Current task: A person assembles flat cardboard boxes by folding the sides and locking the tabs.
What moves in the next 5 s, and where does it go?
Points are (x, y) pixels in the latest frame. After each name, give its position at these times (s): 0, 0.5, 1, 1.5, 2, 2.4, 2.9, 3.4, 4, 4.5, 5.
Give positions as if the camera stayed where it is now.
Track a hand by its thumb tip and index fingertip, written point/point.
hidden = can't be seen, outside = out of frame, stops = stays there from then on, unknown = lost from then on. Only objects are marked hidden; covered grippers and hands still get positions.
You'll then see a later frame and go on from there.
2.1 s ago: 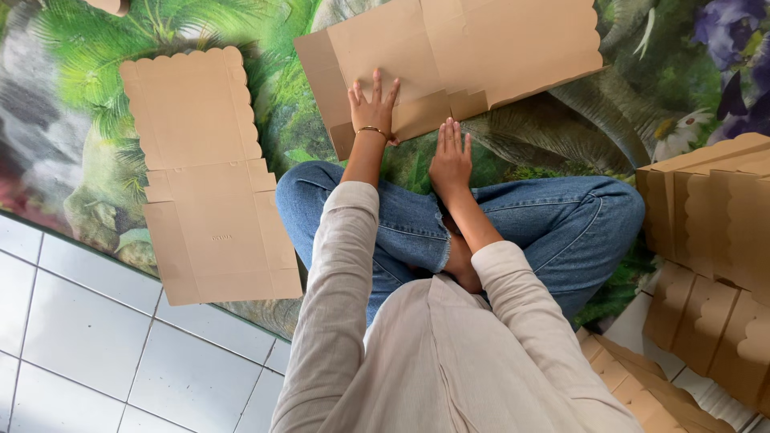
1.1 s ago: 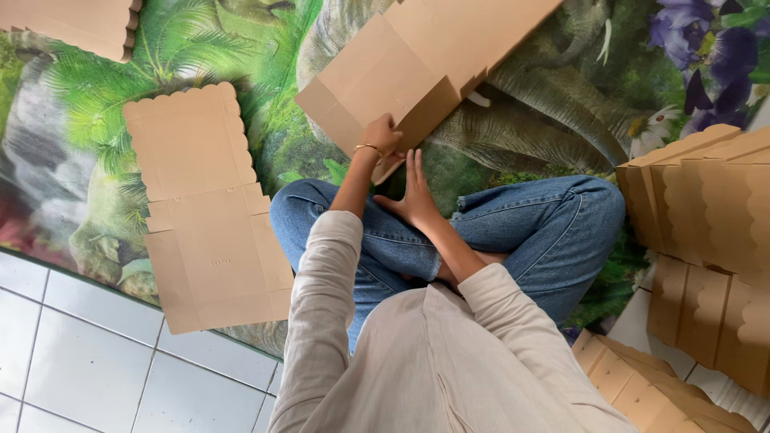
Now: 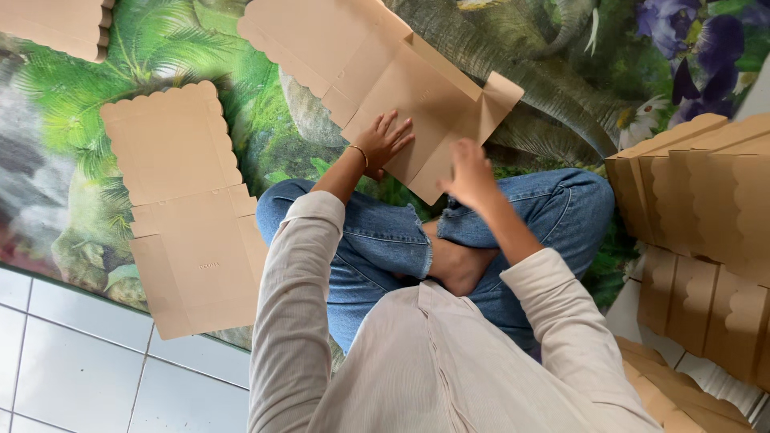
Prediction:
brown cardboard box blank with scalloped lid: (377, 70) (377, 63) (362, 85) (365, 84) (368, 82) (373, 85) (374, 79) (376, 75) (374, 104) stops
left hand: (374, 176)/(413, 135) (404, 151)/(415, 133) (411, 160)/(430, 142) (446, 149)/(431, 136) (358, 135)/(348, 123) (374, 143)/(352, 131) (392, 164)/(411, 124) (405, 140)/(415, 119) (407, 147)/(404, 141) (409, 145)/(371, 120) (427, 145)/(374, 119)
right hand: (435, 183)/(448, 147) (443, 172)/(444, 147) (453, 168)/(447, 157) (452, 147)/(479, 128) (469, 154)/(489, 118) (449, 157)/(450, 123) (461, 159)/(460, 105) (442, 157)/(439, 127) (450, 147)/(460, 129) (441, 144)/(472, 108) (434, 143)/(478, 95)

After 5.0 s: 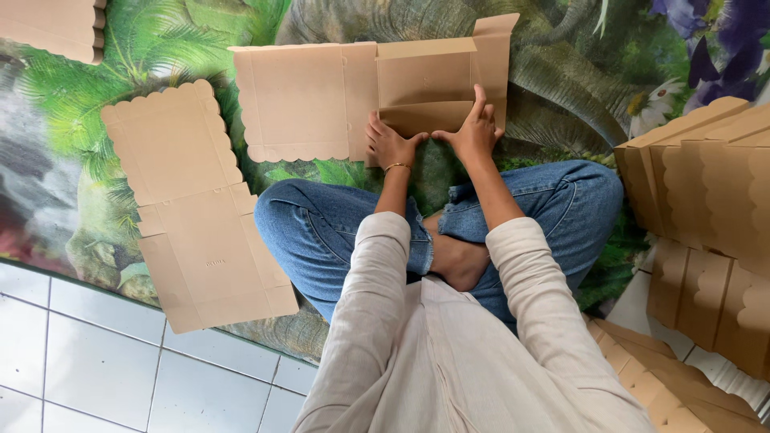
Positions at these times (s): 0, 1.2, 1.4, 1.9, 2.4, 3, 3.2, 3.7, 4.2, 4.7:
brown cardboard box blank with scalloped lid: (371, 99) (368, 95) (366, 92) (370, 91) (369, 90) (398, 86) (403, 80) (399, 78) stops
left hand: (428, 137)/(372, 112) (344, 141)/(338, 135) (342, 145)/(336, 135) (356, 144)/(346, 131) (342, 134)/(335, 122) (294, 169)/(292, 134) (297, 151)/(294, 136) (305, 147)/(298, 126) (302, 157)/(297, 153) (311, 148)/(307, 147)
right hand: (434, 136)/(479, 83) (377, 168)/(366, 139) (370, 159)/(362, 144) (368, 136)/(377, 136) (366, 135)/(380, 124) (403, 133)/(418, 127) (394, 132)/(403, 113) (357, 141)/(348, 126) (357, 147)/(355, 144) (346, 139)/(355, 136)

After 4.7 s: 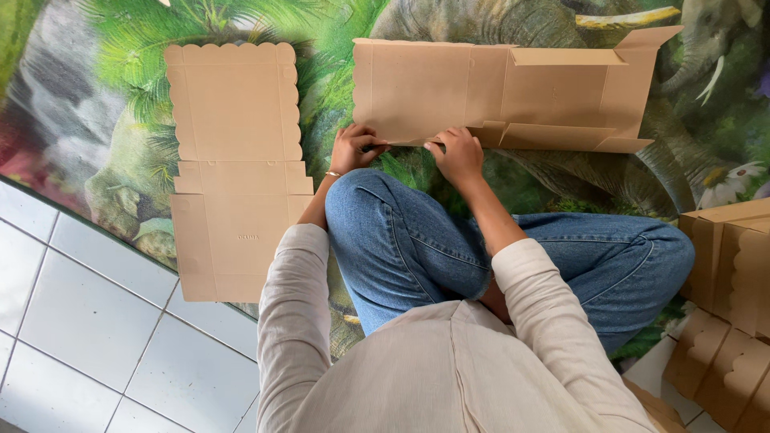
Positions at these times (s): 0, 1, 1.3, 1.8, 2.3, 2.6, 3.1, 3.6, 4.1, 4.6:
brown cardboard box blank with scalloped lid: (499, 96) (500, 92) (502, 94) (505, 96) (484, 115) (503, 100) (503, 86) (505, 80) (521, 73) (524, 68)
left hand: (387, 145)/(383, 142) (377, 144)/(355, 137) (372, 144)/(346, 133) (383, 110)/(352, 91) (479, 165)/(438, 136) (465, 141)/(452, 94) (473, 238)/(480, 207) (446, 199)/(449, 180) (443, 173)/(442, 169) (436, 168)/(436, 162)
right hand: (427, 144)/(435, 143) (436, 146)/(458, 126) (453, 146)/(474, 108) (525, 157)/(529, 120) (486, 203)/(489, 184) (573, 195)/(609, 153) (584, 182)/(574, 148) (584, 179)/(572, 170) (573, 181)/(583, 164) (576, 175)/(582, 167)

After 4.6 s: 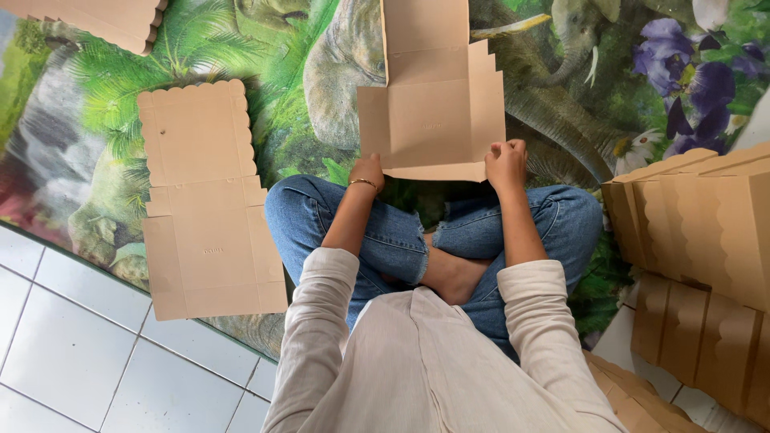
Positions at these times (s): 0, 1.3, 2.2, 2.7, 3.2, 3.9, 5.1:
brown cardboard box blank with scalloped lid: (428, 75) (438, 75) (447, 70) (446, 73) (445, 77) (445, 76) (435, 72)
left hand: (377, 170)/(377, 165) (372, 160)/(363, 148) (382, 149)/(375, 114) (393, 158)/(385, 136) (389, 146)/(382, 158) (407, 191)/(397, 163) (412, 120)/(403, 106)
right hand: (489, 155)/(494, 149) (488, 155)/(489, 147) (477, 155)/(478, 144) (480, 156)/(477, 148) (480, 157)/(477, 152) (483, 165)/(490, 149) (469, 126)/(479, 130)

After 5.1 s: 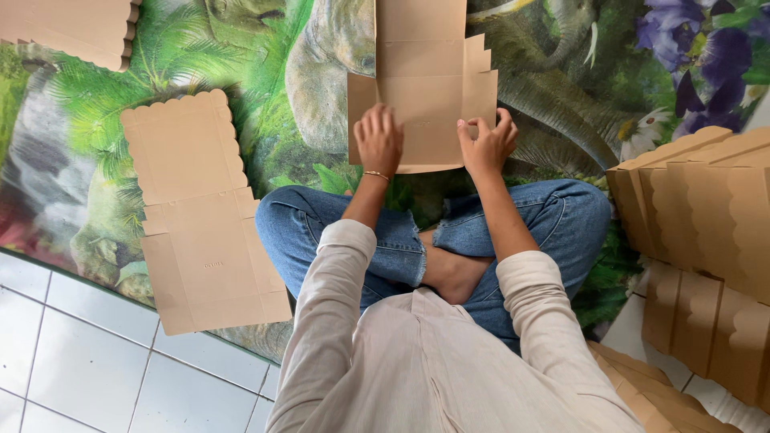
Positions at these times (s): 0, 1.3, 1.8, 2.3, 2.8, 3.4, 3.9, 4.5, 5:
left hand: (401, 123)/(391, 108) (448, 163)/(446, 151) (447, 163)/(444, 153) (445, 154)/(444, 153) (450, 164)/(444, 152) (452, 164)/(447, 153) (446, 160)/(446, 160) stops
right hand: (461, 124)/(473, 127) (448, 153)/(456, 146) (448, 152)/(460, 147) (446, 150)/(458, 149) (444, 152)/(457, 150) (450, 156)/(461, 153) (452, 158)/(464, 153) stops

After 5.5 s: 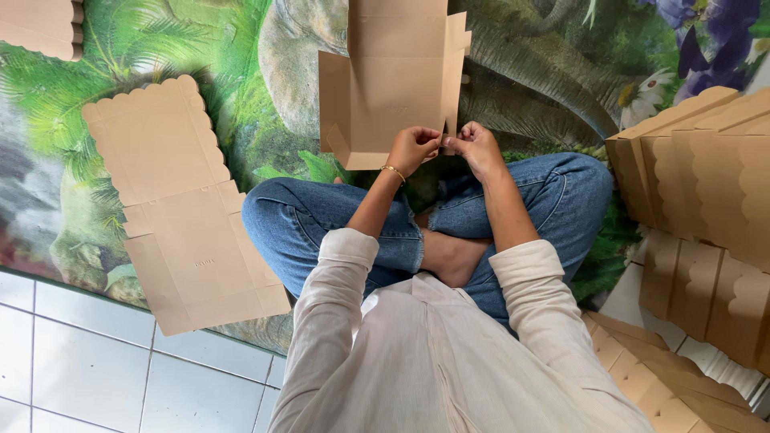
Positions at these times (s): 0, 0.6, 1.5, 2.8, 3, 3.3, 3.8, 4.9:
left hand: (440, 142)/(439, 136) (440, 141)/(438, 134) (441, 139)/(441, 134) (331, 156)/(324, 144) (347, 153)/(345, 153) (373, 153)/(369, 162) (384, 148)/(381, 156) (391, 151)/(385, 158)
right hand: (444, 140)/(464, 135) (445, 138)/(462, 133) (447, 136)/(459, 132) (380, 182)/(397, 170) (362, 179)/(365, 172) (380, 159)/(383, 158) stops

